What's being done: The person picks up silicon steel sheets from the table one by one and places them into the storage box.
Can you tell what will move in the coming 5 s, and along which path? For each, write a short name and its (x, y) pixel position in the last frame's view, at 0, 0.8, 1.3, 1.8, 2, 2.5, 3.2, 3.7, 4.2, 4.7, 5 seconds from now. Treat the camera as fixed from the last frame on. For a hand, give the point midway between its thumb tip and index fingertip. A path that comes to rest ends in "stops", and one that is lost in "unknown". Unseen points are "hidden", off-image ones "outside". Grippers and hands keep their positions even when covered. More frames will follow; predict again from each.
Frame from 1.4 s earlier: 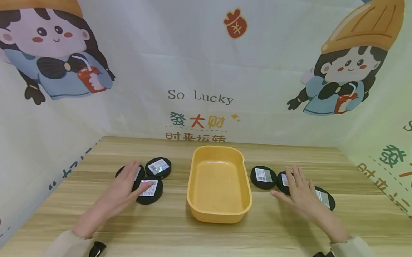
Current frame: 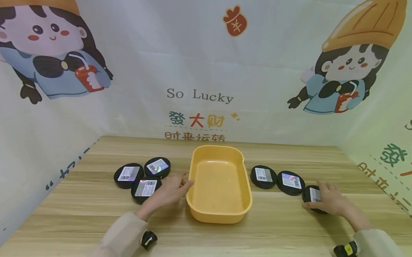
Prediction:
black round disc with barcode label: (317, 198) (316, 197) (315, 197) (313, 197) (312, 196) (294, 185) (258, 170) (238, 165) (226, 165) (220, 168) (218, 169)
left hand: (187, 172) (191, 175) (190, 174) (188, 177) (188, 176) (188, 176) (188, 179) stops

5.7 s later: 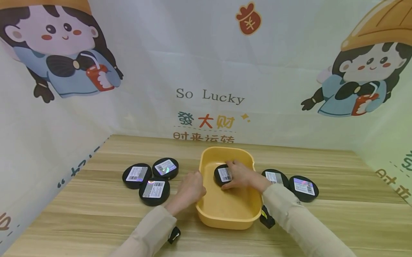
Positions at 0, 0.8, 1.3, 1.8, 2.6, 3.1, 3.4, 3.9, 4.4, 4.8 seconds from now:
right hand: (218, 172) (217, 167) (224, 161) (239, 160) (268, 169) (280, 167) (285, 170) (285, 175) (285, 181) (288, 184)

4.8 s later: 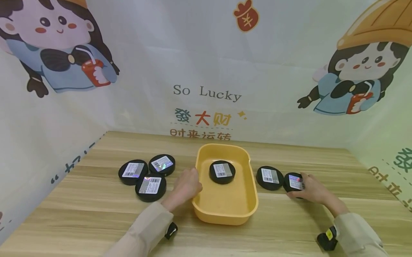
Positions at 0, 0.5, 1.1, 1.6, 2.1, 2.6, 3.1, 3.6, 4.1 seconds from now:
black round disc with barcode label: (296, 184) (296, 184) (297, 180) (288, 171) (271, 165) (256, 164) (245, 165) (237, 164) (230, 164)
right hand: (283, 181) (284, 181) (287, 178) (277, 168) (262, 162) (249, 160) (238, 161) (231, 160) (223, 161)

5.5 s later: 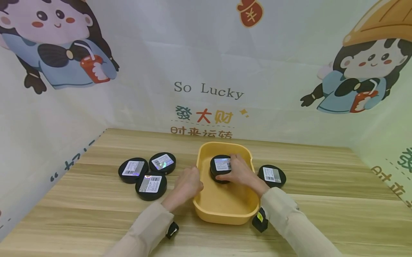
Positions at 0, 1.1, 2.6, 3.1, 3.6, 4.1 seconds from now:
right hand: (217, 165) (219, 162) (262, 155) (264, 159) (262, 168) (260, 175)

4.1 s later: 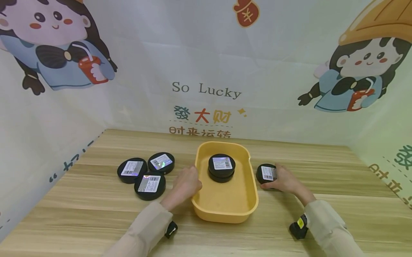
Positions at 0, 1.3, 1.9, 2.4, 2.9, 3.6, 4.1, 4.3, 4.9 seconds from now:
black round disc with barcode label: (268, 174) (271, 174) (271, 169) (268, 161) (260, 155) (238, 155) (232, 156) (228, 157) (223, 160)
right hand: (259, 174) (262, 175) (263, 166) (261, 159) (252, 154) (232, 155) (227, 155) (223, 156) (218, 159)

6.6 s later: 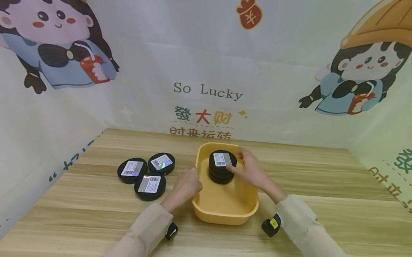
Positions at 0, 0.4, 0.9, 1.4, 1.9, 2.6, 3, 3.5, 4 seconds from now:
left hand: (192, 179) (193, 179) (193, 179) (193, 177) (195, 170) (162, 171) (142, 172) (143, 180) (145, 183)
right hand: (226, 155) (239, 160) (240, 174) stops

